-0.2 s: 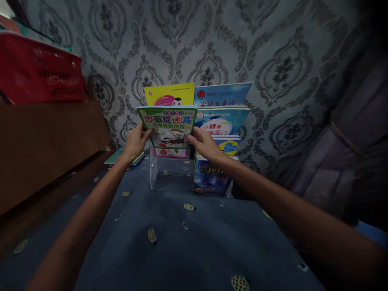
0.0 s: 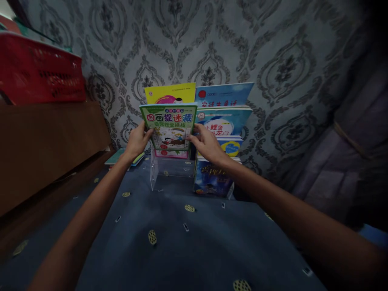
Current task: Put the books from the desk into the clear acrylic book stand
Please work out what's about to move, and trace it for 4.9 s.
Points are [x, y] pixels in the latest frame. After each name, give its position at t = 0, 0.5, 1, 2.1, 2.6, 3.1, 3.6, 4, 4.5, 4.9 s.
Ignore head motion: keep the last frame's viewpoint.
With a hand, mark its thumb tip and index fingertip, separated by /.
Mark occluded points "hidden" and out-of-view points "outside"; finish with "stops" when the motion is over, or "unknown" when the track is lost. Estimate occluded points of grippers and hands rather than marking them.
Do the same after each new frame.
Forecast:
green picture puzzle book: [170, 128] [171, 136] stops
left hand: [152, 129]/[151, 125] [152, 136]/[152, 136] [151, 131]/[151, 134] [150, 129]/[152, 135] [149, 130]/[152, 137] [151, 131]/[153, 137] [151, 130]/[154, 135] [151, 130]/[154, 136] [152, 130]/[154, 132] [154, 129]/[154, 129]
right hand: [188, 136]/[185, 125] [189, 142]/[183, 130] [183, 142]/[179, 130] [182, 130]/[175, 120] [185, 121]/[177, 114] [185, 123]/[178, 119] [186, 123]/[181, 122] [185, 123]/[180, 122] [187, 124]/[181, 123] [190, 126]/[183, 124]

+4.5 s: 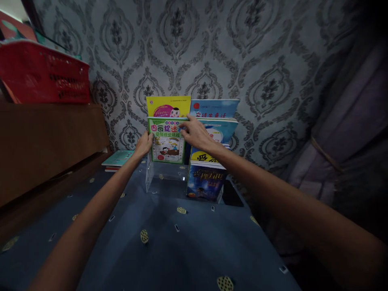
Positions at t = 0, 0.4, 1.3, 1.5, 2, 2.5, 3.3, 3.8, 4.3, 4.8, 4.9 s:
left hand: [151, 133]/[152, 136] [152, 133]/[153, 133] [149, 144]/[146, 139] [150, 136]/[147, 131] [151, 131]/[154, 134] [153, 129]/[154, 133] [151, 131]/[151, 131] [153, 132]/[151, 132] [146, 147]/[144, 142] [127, 167]/[123, 160] [127, 167]/[124, 160]
right hand: [183, 131]/[177, 129] [185, 133]/[179, 130] [170, 186]/[163, 185] [171, 182]/[165, 180] [176, 190]/[170, 188] [176, 195]/[171, 192] [175, 202]/[169, 199] [174, 207]/[167, 204] [171, 215]/[165, 213] stops

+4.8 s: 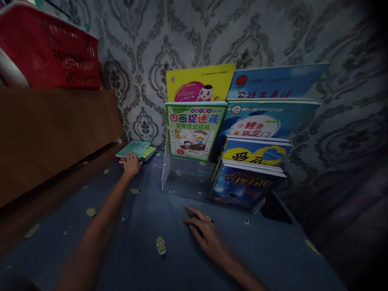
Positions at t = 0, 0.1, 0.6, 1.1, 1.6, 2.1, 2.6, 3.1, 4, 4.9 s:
teal paperback book: [133, 150] [133, 149] [133, 149] [131, 162] [130, 189] [147, 244] [157, 252] [191, 285] outside [194, 283]
left hand: [140, 161]/[136, 153] [140, 160]/[138, 153] [136, 160]/[137, 154] [135, 177]/[138, 175] [136, 204]/[137, 208] [152, 222]/[151, 218] [151, 215]/[152, 204] [165, 211]/[166, 197] [192, 251]/[189, 207] [175, 228]/[179, 216]
right hand: [191, 225]/[183, 222] [191, 225]/[183, 222] [190, 223]/[183, 222] [190, 223]/[182, 222] [189, 225]/[181, 222] [189, 226]/[181, 224] [189, 223]/[182, 218] [199, 226]/[191, 219] [207, 224]/[195, 216] [181, 255]/[178, 226]

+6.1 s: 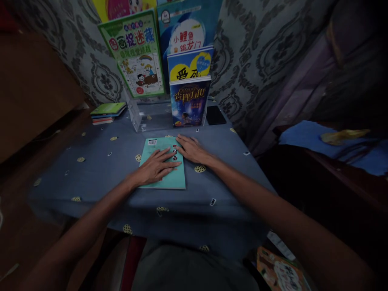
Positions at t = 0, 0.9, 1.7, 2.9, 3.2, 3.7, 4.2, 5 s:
teal paperback book: [162, 162] [161, 162] [161, 159] [171, 155] [173, 155] [172, 157] [171, 157] [170, 154]
left hand: [172, 169]/[180, 163] [147, 189]/[152, 179] [137, 183]/[141, 182] [155, 148]/[158, 147] [157, 136]/[157, 138] [156, 139]/[158, 139] [156, 137]/[156, 139] [197, 164]/[204, 160]
right hand: [175, 147]/[174, 139] [174, 167]/[166, 161] [177, 187]/[167, 189] [187, 151]/[184, 146] [198, 159]/[192, 160] [160, 148]/[158, 140] [184, 141]/[180, 136] [191, 139]/[183, 133]

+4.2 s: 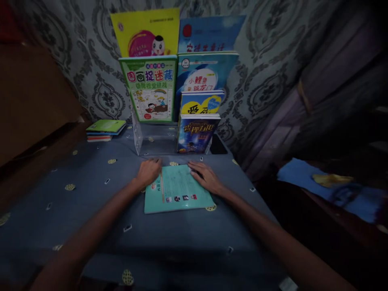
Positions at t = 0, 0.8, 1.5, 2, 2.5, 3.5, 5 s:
left hand: [161, 164]/[160, 165] [211, 204]/[216, 199] [211, 215]/[215, 202] [162, 178]/[163, 168] [164, 182]/[156, 179] [199, 201]/[192, 177] [167, 172]/[170, 164]
right hand: [191, 172]/[186, 164] [198, 170]/[189, 162] [198, 172]/[188, 168] [198, 177]/[196, 172] [185, 164]/[176, 159] [203, 178]/[194, 172] [173, 219]/[164, 212]

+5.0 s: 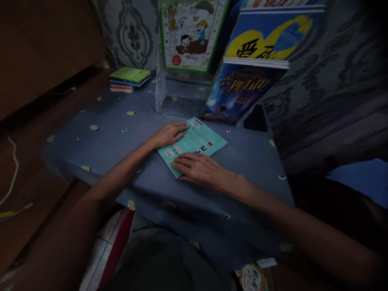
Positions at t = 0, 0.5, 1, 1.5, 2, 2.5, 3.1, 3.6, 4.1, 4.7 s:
teal paperback book: [190, 145] [190, 145] [190, 146] [189, 148] [201, 146] [199, 146] [198, 145] [197, 146] [204, 151] [210, 147]
left hand: [184, 134]/[189, 127] [183, 135]/[190, 127] [184, 134]/[189, 128] [165, 157]/[166, 152] [189, 130]/[190, 123] [188, 131]/[190, 123] [188, 131]/[190, 123] [182, 141]/[181, 137] [194, 146]/[197, 139] [196, 139]/[199, 134]

